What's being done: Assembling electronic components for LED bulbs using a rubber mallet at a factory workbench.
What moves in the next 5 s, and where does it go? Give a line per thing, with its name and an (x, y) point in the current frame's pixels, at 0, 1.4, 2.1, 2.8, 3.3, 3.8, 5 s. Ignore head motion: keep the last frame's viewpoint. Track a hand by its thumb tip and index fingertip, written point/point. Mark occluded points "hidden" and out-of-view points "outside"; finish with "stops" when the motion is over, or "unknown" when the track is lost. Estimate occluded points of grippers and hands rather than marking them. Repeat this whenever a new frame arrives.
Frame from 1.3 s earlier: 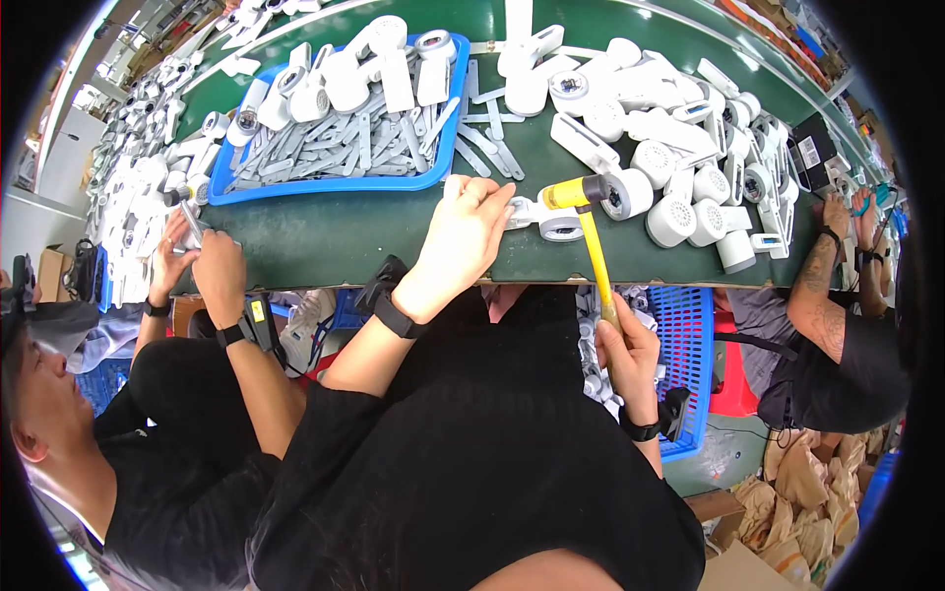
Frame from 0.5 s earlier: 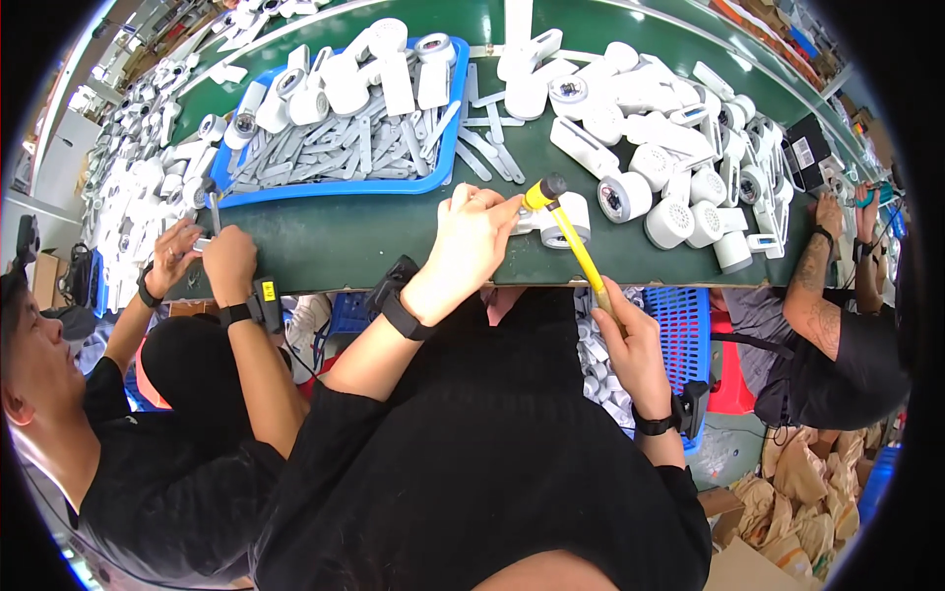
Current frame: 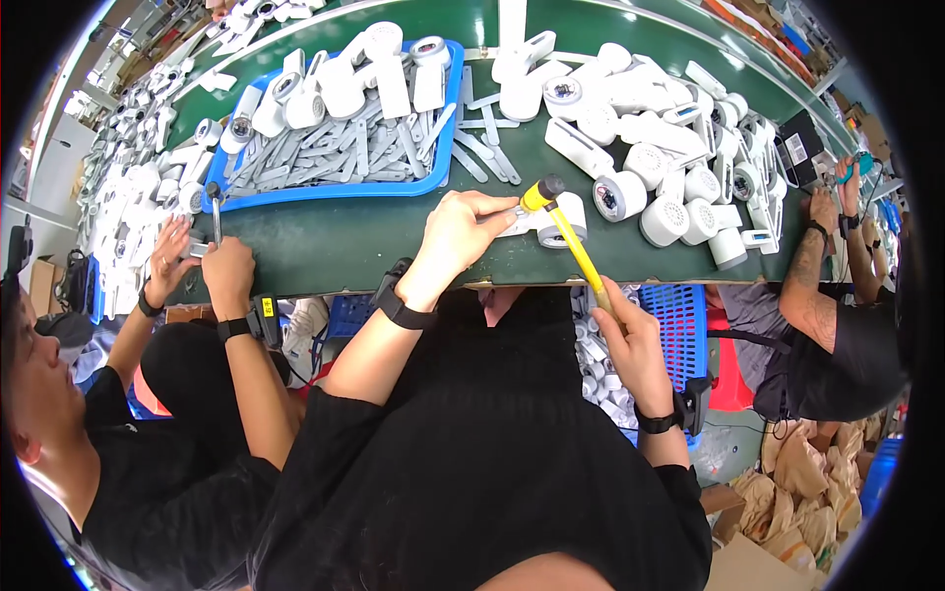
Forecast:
yellow rubber mallet: (571, 236) (581, 221) (538, 248) (514, 237) (500, 249) (536, 244) (625, 200)
white handheld fan body: (532, 220) (532, 223) (535, 224) (533, 223) (532, 220) (532, 223) (421, 23)
gray plastic strip: (506, 216) (499, 215) (492, 226) (490, 228) (493, 223) (489, 226) hidden
left hand: (508, 220)/(510, 199) (506, 228)/(497, 210) (496, 239)/(483, 218) (477, 248)/(467, 226) (477, 247)/(466, 221) (474, 247)/(465, 221) (426, 19)/(426, 12)
right hand: (601, 311)/(606, 277) (616, 297)/(621, 258) (590, 316)/(589, 276) (571, 309)/(569, 268) (562, 314)/(555, 273) (584, 313)/(584, 274) (626, 283)/(630, 248)

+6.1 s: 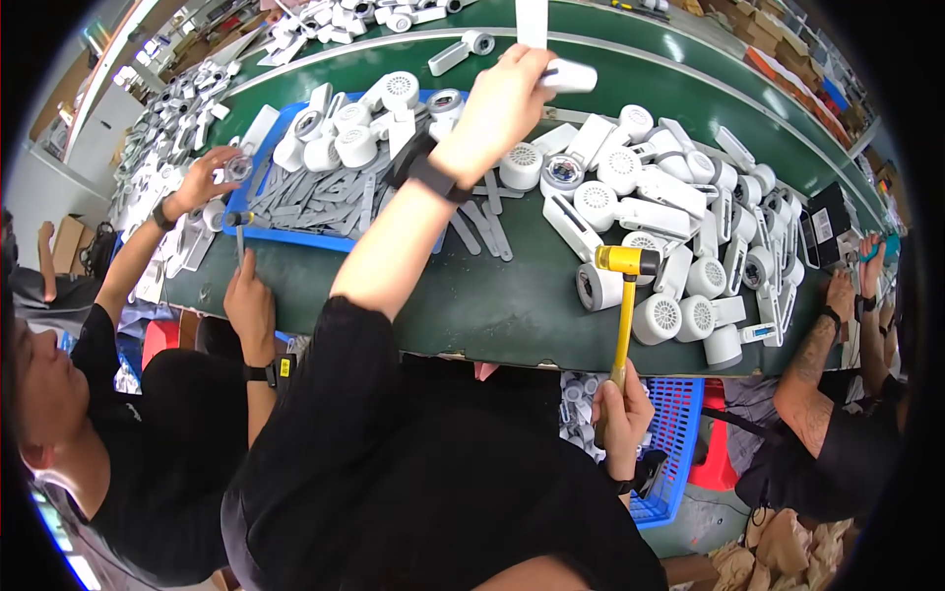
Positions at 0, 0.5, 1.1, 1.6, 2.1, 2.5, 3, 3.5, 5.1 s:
yellow rubber mallet: (628, 304) (602, 295) (580, 266) (570, 265) (577, 275) (547, 215) (475, 190) (498, 249) (557, 294)
white handheld fan body: (554, 75) (518, 293) (490, 274) (490, 274) (490, 274) (490, 274) (489, 271) (484, 276) (499, 293)
gray plastic strip: hidden hidden hidden hidden hidden (311, 158) hidden hidden (460, 278)
left hand: (547, 100)/(555, 74) (473, 337)/(504, 329) (343, 184)/(347, 179) (341, 177)/(331, 176) (338, 172)/(329, 168) (313, 165)/(309, 160) (483, 297)/(465, 263) (436, 293)/(422, 249) (455, 301)/(455, 273)
right hand: (607, 385)/(617, 354) (592, 375)/(599, 342) (578, 350)/(582, 316) (571, 350)/(576, 314) (575, 362)/(579, 325) (554, 307)/(562, 268) (506, 250)/(515, 224) (529, 319)/(538, 289) (553, 382)/(558, 352)

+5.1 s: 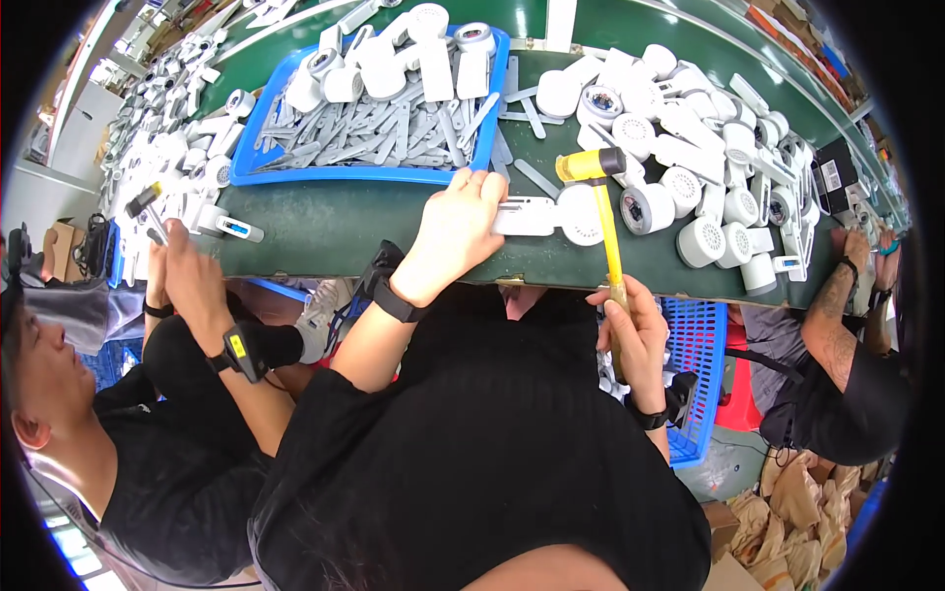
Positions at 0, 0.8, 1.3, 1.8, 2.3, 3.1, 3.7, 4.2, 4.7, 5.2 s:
yellow rubber mallet: (605, 214) (612, 216) (616, 226) (612, 234) (615, 243) (597, 269) stops
white handheld fan body: (543, 217) (548, 240) (550, 246) stops
gray plastic strip: (502, 202) (499, 204) (513, 198) (508, 207) (522, 236) (523, 240) stops
left hand: (497, 228)/(498, 197) (501, 225)/(511, 206) (514, 212)/(527, 184) (508, 221)/(513, 197) (518, 246)/(538, 219) (518, 252)/(540, 230) (522, 245)/(534, 230) (520, 243)/(539, 229) (522, 241)/(535, 232) (529, 248)/(533, 237)
right hand: (610, 304)/(610, 274) (612, 309)/(614, 276) (613, 321)/(617, 288) (609, 329)/(615, 294) (611, 336)/(617, 303) (608, 353)/(617, 322) stops

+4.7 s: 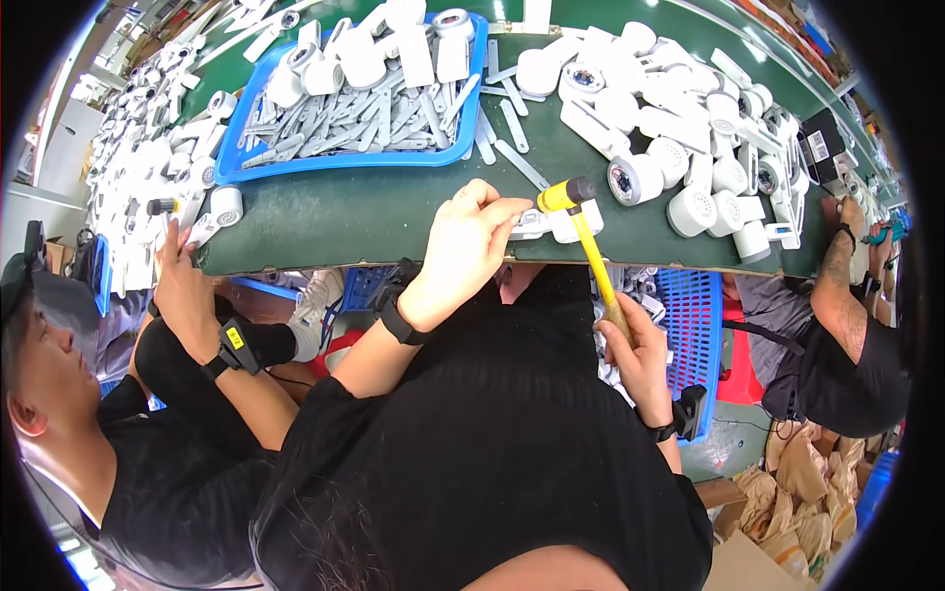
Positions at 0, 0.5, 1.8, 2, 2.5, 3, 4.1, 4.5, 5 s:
yellow rubber mallet: (586, 239) (582, 242) (605, 224) (596, 231) (591, 232) (587, 236) (605, 230) stops
gray plastic strip: (512, 220) (510, 220) (509, 221) (511, 222) (508, 221) (506, 221) (500, 215) (498, 182) (512, 215)
left hand: (509, 218)/(523, 207) (517, 224)/(520, 212) (514, 223)/(512, 215) (520, 223)/(517, 214) (519, 225)/(517, 216) (517, 228)/(513, 215) (503, 210)/(501, 204) (485, 194)/(489, 191) (506, 229)/(521, 209)
right hand: (603, 325)/(609, 292) (605, 329)/(610, 295) (635, 314)/(639, 277) (628, 316)/(633, 281) (633, 318)/(637, 280) (628, 319)/(630, 282) (624, 322)/(633, 288) (627, 322)/(636, 283) (624, 326)/(633, 294)

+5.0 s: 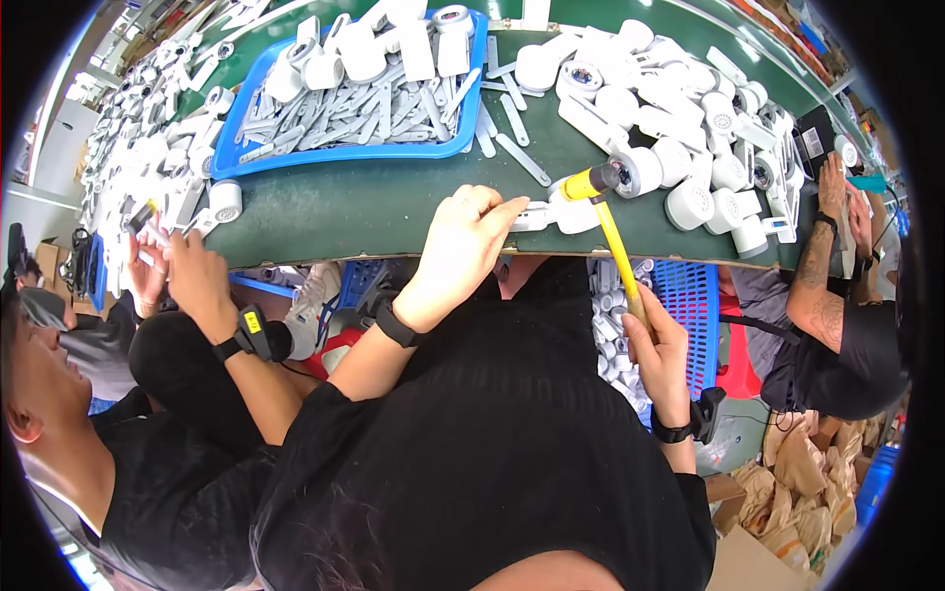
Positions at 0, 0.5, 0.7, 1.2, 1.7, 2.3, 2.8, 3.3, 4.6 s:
yellow rubber mallet: (610, 229) (607, 231) (604, 231) (587, 233) (569, 231) (561, 234) (573, 222) (556, 228) (596, 215)
left hand: (508, 222)/(524, 203) (514, 225)/(529, 199) (515, 220)/(529, 195) (517, 215)/(528, 192) (514, 217)/(518, 191) (516, 227)/(507, 201) (518, 226)/(508, 198) (504, 230)/(494, 205) (498, 231)/(491, 205)
right hand: (625, 319)/(634, 287) (624, 319)/(631, 288) (622, 321)/(629, 290) (611, 322)/(618, 288) (608, 313)/(614, 275) (606, 315)/(609, 276) (608, 313)/(611, 275) (605, 308)/(605, 269) (620, 306)/(625, 268)

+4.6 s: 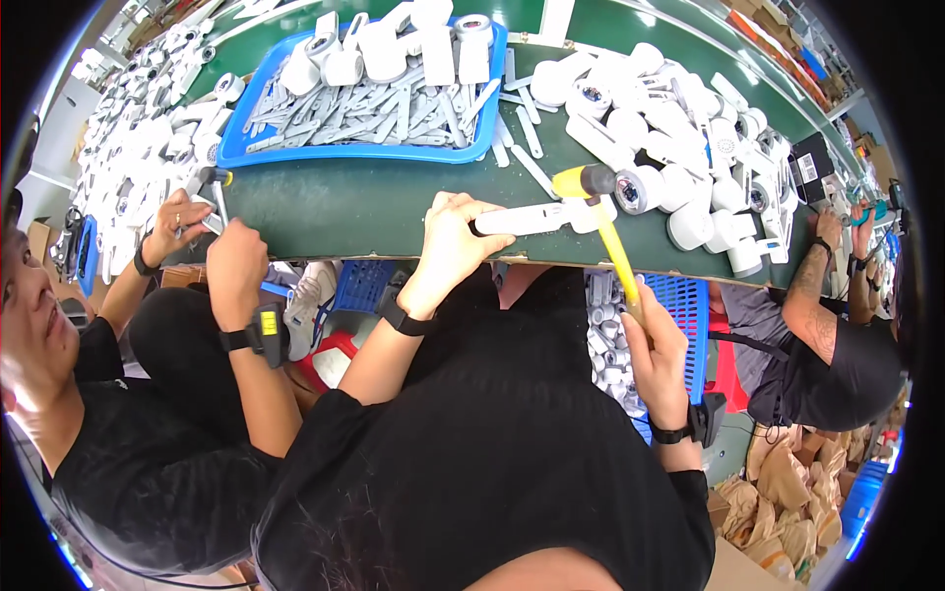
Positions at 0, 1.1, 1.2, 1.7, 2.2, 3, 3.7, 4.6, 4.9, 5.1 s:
yellow rubber mallet: (607, 229) (608, 216) (608, 211) (616, 182) (602, 187) (622, 212) (597, 226) (596, 229) (604, 219) (602, 220)
gray plastic strip: (534, 171) (534, 171) (534, 171) (534, 171) (537, 183) (533, 200) (534, 209) stops
left hand: (508, 239)/(502, 213) (480, 197)/(507, 215) (476, 195)/(500, 214) (499, 182)/(507, 166) (528, 184)/(526, 172) (527, 205)/(535, 191) (529, 217)/(542, 197) (528, 217)/(541, 198) (532, 216)/(535, 197) (533, 216)/(531, 199)
right hand: (625, 317)/(632, 282) (612, 302)/(616, 270) (608, 295)/(613, 263) (615, 263)/(616, 232) (610, 269)/(610, 237) (625, 299)/(627, 265) (621, 311)/(625, 277) (625, 311)/(629, 278) (635, 304)/(638, 270) (641, 299)/(645, 262)

